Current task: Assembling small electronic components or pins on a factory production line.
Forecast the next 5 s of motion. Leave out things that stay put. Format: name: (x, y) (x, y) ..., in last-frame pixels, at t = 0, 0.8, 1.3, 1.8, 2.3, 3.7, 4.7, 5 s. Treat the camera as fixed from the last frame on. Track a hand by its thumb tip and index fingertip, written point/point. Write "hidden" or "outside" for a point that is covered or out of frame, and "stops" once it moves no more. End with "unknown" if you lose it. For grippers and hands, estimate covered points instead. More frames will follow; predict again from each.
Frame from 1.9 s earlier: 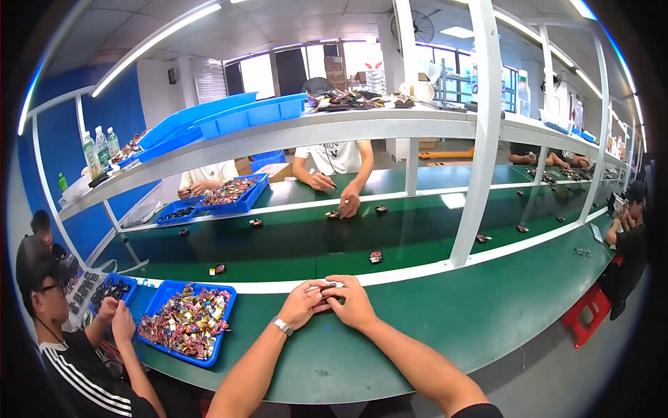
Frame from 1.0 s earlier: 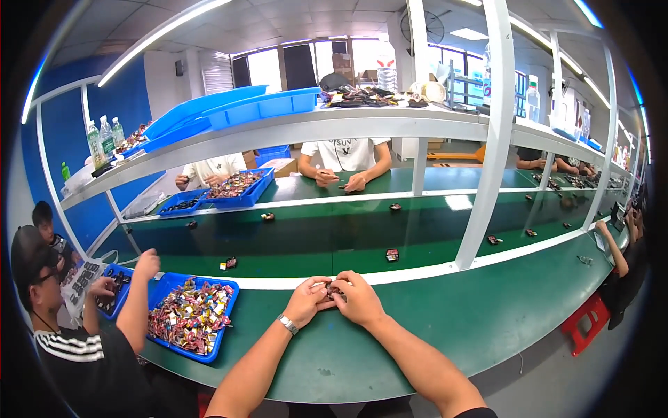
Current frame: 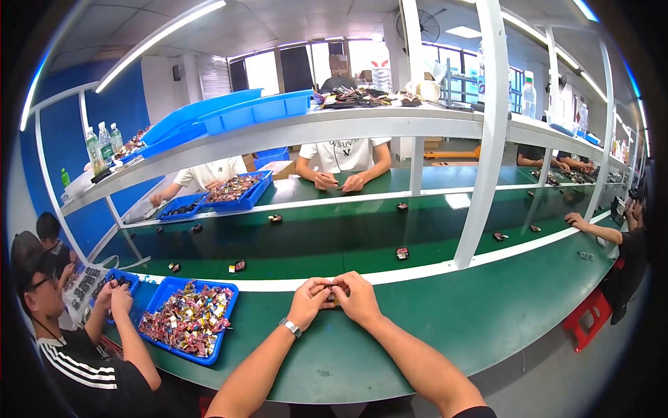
small black casing with red circuit board: (334, 293) (333, 291) (373, 277) (364, 243) (389, 259) stops
small black casing with red circuit board: (238, 266) (238, 266) (238, 266) (238, 266) (218, 271) (351, 292) (325, 297) (342, 291)
left hand: (328, 290)/(329, 284) (329, 293)/(332, 282) (294, 272)/(296, 269) (302, 271)/(304, 268) (276, 270)/(274, 270) (326, 292)/(332, 285) (333, 301)/(340, 289) (331, 296)/(334, 288)
right hand: (336, 287)/(337, 282) (337, 288)/(337, 281) (369, 269)/(373, 267) (353, 246)/(351, 238) (266, 272)/(278, 255) (338, 304)/(333, 294) (339, 302)/(340, 300) (337, 304)/(336, 299)

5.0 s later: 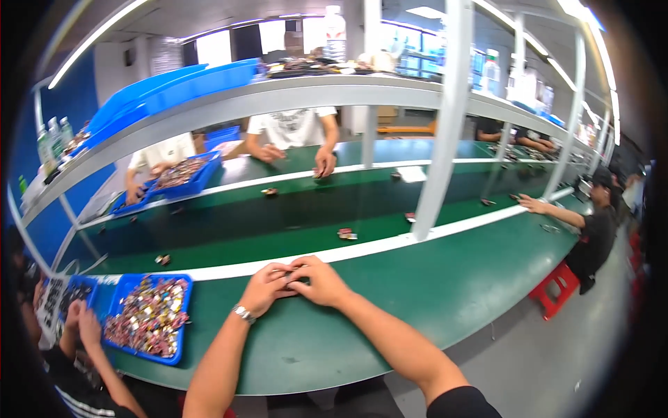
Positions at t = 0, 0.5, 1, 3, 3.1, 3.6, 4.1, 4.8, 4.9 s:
small black casing with red circuit board: (291, 277) (291, 277) (293, 276) (287, 274) (287, 274) (294, 274) (293, 264) (321, 231) (321, 231)
small black casing with red circuit board: (163, 259) (163, 259) (163, 259) (163, 259) (163, 259) (163, 259) (163, 259) (163, 259) (223, 250)
left hand: (287, 278)/(289, 269) (288, 278)/(291, 267) (286, 278)/(289, 267) (284, 272)/(287, 263) (284, 272)/(288, 263) (286, 270)/(287, 264) (281, 265)/(281, 260) (233, 259)/(232, 258) (232, 256)/(231, 255)
right hand: (294, 286)/(292, 280) (295, 282)/(295, 277) (294, 282)/(293, 278) (292, 275)/(291, 270) (292, 274)/(292, 270) (292, 274)/(290, 267) (295, 260)/(298, 255) (216, 261)/(225, 243) (220, 259)/(228, 242)

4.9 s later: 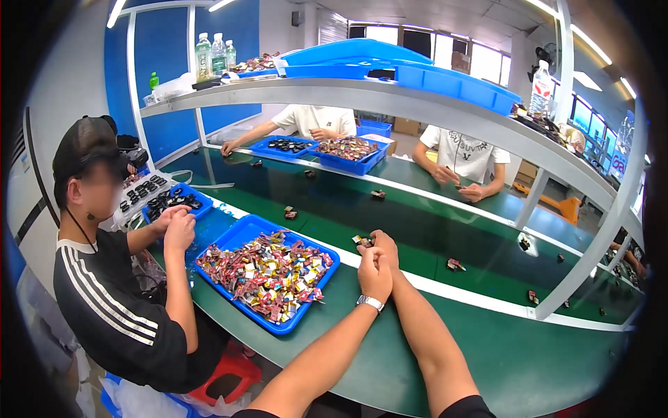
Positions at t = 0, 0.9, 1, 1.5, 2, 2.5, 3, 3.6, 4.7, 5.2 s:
small black casing with red circuit board: (364, 241) (488, 310) (486, 310) (473, 318) (472, 326) (476, 322) (486, 320) (490, 323) (499, 320) (498, 317)
left hand: (383, 255)/(382, 253) (424, 292)/(431, 286) (424, 293)/(430, 288) (426, 293)/(432, 285) (423, 293)/(430, 285) (424, 293)/(430, 286) (425, 303)/(433, 289) (423, 299)/(430, 288) stops
right hand: (359, 249)/(373, 236) (433, 303)/(438, 292) (433, 300)/(438, 292) (436, 298)/(436, 293) (433, 300)/(433, 294) (436, 302)/(439, 298) (432, 305)/(432, 301) (430, 305)/(430, 299) stops

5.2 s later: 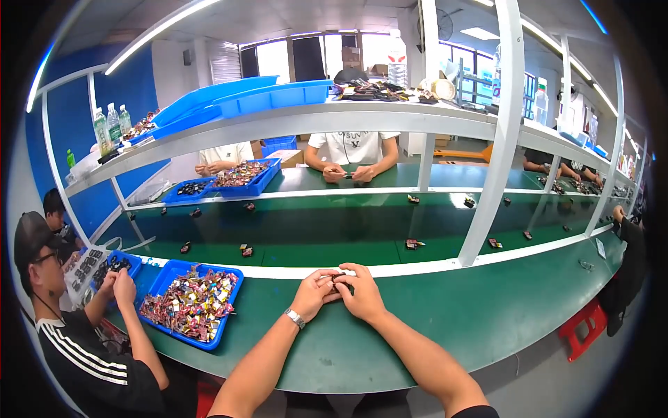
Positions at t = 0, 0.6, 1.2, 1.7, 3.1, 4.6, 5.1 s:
small black casing with red circuit board: (340, 282) (333, 285) (333, 286) (340, 289) (336, 285) (393, 243) (393, 243)
small black casing with red circuit board: (246, 250) (246, 250) (246, 250) (246, 250) (246, 250) (246, 250) (267, 274)
left hand: (332, 282)/(336, 274) (334, 282)/(337, 273) (335, 280)/(337, 275) (336, 283)/(339, 276) (334, 283)/(340, 275) (307, 267)/(307, 262) (300, 265)/(299, 263)
right hand: (339, 287)/(336, 280) (342, 285)/(341, 278) (341, 284)/(341, 279) (343, 280)/(344, 276) (343, 283)/(343, 277) (323, 245)/(334, 237) (332, 281)/(334, 262)

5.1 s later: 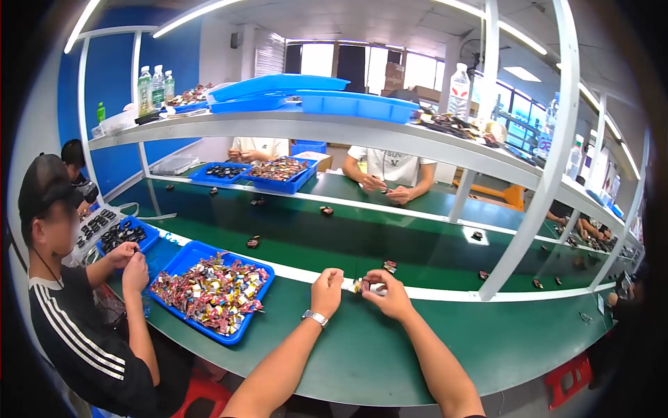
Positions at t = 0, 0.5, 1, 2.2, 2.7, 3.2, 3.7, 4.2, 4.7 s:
small black casing with red circuit board: (369, 287) (388, 305) (387, 302) (391, 303) (389, 304) stops
left hand: (336, 273)/(335, 271) (364, 296)/(372, 289) (367, 297)/(373, 290) (370, 307)/(376, 294) (368, 302)/(375, 294) (367, 300)/(373, 293) stops
right hand: (365, 294)/(369, 276) (376, 307)/(374, 297) (377, 305)/(378, 298) (378, 307)/(378, 305) (376, 309)/(376, 306) (372, 308)/(371, 303) (371, 309)/(368, 302) (372, 306)/(371, 302) (375, 302)/(377, 296)

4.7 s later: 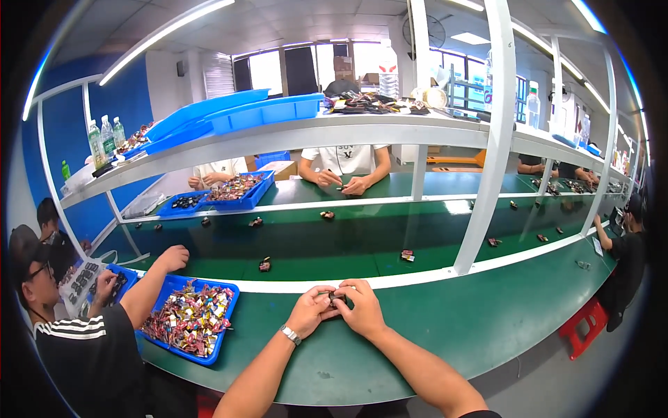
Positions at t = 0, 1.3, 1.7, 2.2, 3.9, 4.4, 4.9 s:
small black casing with red circuit board: (336, 299) (335, 300) (335, 303) (336, 302) (356, 267) stops
small black casing with red circuit board: (265, 264) (265, 264) (265, 264) (265, 264) (323, 313) (330, 305) (331, 307)
left hand: (329, 298)/(333, 289) (332, 296)/(334, 290) (332, 297)/(334, 292) (334, 299)/(335, 292) (331, 295)/(341, 294) (336, 305)/(341, 291) (337, 310)/(344, 293)
right hand: (337, 301)/(337, 294) (340, 299)/(340, 287) (339, 296)/(340, 290) (339, 297)/(340, 291) (350, 311)/(346, 287) stops

